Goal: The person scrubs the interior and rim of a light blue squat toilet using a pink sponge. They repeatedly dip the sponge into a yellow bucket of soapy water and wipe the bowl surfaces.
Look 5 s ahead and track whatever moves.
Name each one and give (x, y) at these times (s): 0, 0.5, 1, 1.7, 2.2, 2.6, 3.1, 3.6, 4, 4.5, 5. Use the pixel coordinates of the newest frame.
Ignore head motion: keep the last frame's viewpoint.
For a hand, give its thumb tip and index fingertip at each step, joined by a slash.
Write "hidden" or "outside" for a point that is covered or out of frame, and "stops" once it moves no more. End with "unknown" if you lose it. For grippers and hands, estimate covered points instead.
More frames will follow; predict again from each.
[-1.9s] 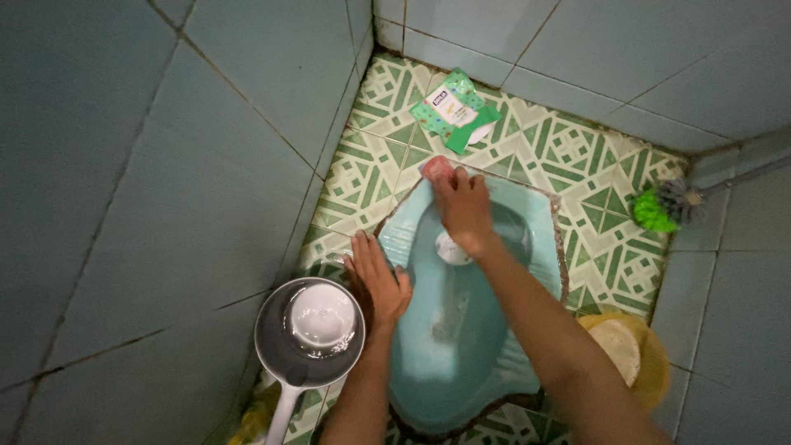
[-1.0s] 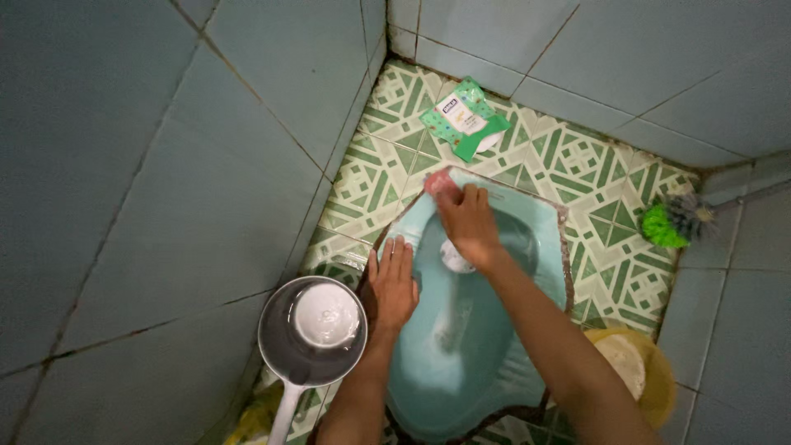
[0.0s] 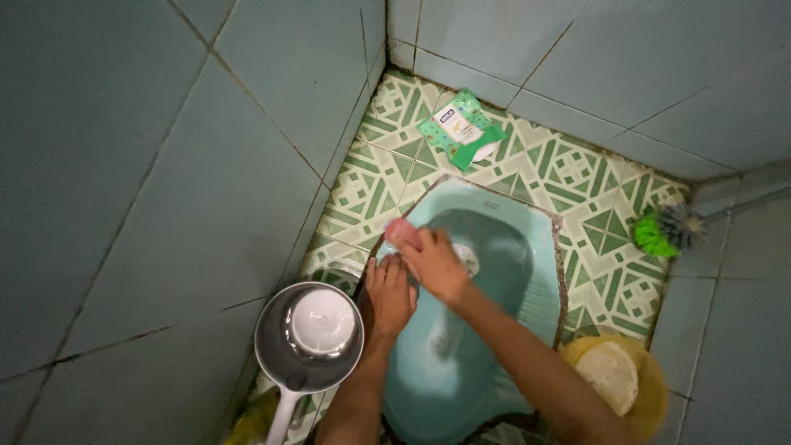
pink scrubbing sponge: (402, 234) (434, 189) (417, 218) (407, 246) (440, 198) (409, 234) (441, 192) (414, 214) (436, 194) (431, 201) (415, 225)
left hand: (411, 286)/(404, 256) (412, 286)/(404, 256) (410, 282)/(406, 259) (409, 274)/(396, 253) (411, 279)/(384, 245) stops
right hand: (410, 255)/(400, 235) (433, 216)/(432, 199) (421, 239)/(418, 223) (422, 271)/(401, 249) (447, 227)/(441, 210) (416, 259)/(411, 245) (446, 218)/(443, 200) (420, 231)/(429, 225) (437, 218)/(439, 204) (436, 220)/(438, 208) (419, 246)/(420, 227)

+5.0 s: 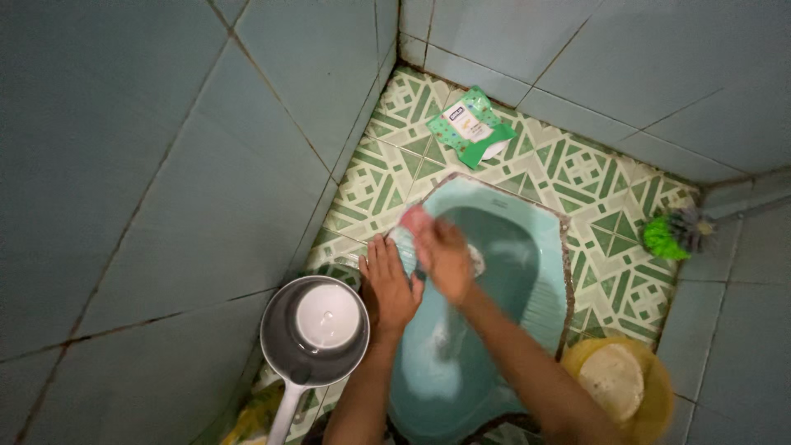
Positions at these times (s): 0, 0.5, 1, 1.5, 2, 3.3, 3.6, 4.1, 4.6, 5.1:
pink scrubbing sponge: (417, 222) (461, 185) (407, 241) (444, 192) (424, 218) (437, 206) (408, 237) (444, 198) (434, 199) (413, 231)
right hand: (421, 244)/(422, 225) (458, 211)/(458, 194) (410, 265)/(409, 252) (444, 216)/(444, 195) (427, 239)/(430, 228) (440, 232)/(441, 211) (418, 266)/(417, 255) (448, 226)/(440, 203) (439, 223)/(441, 202) (424, 256)/(421, 239)

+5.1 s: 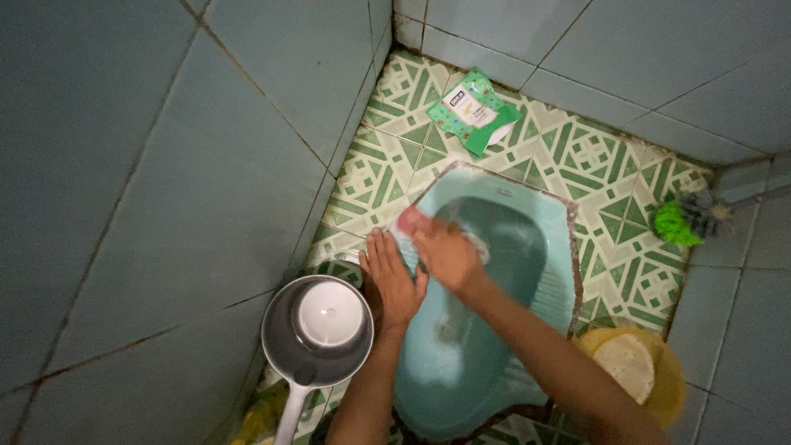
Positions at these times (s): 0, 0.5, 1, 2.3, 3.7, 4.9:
pink scrubbing sponge: (414, 222) (458, 169) (404, 234) (452, 181) (471, 175) (394, 266)
left hand: (416, 264)/(385, 233) (416, 267)/(383, 232) (413, 267)/(383, 231) (405, 266)/(384, 232) (406, 269)/(380, 233) (413, 322)/(411, 303)
right hand: (426, 248)/(422, 231) (453, 196)/(460, 181) (416, 261)/(406, 242) (452, 211)/(454, 186) (467, 197)/(468, 172) (409, 286)/(402, 276)

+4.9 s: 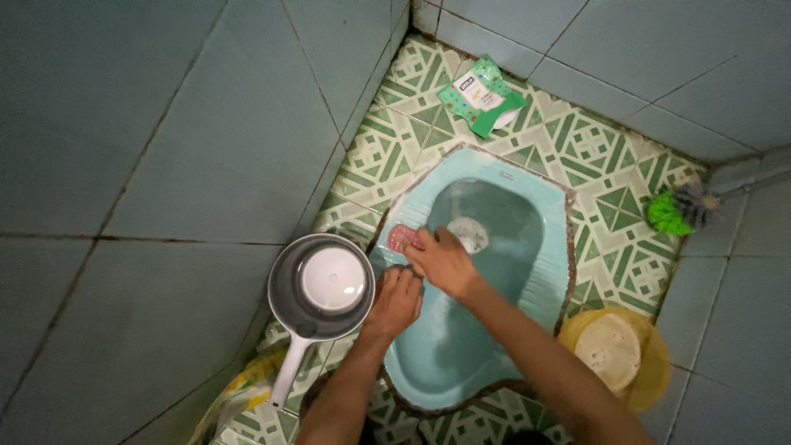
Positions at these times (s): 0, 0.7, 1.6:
pink scrubbing sponge: (403, 240) (411, 244) (413, 210)
right hand: (416, 260)/(410, 249) (422, 266)/(416, 254) (423, 233)/(418, 220)

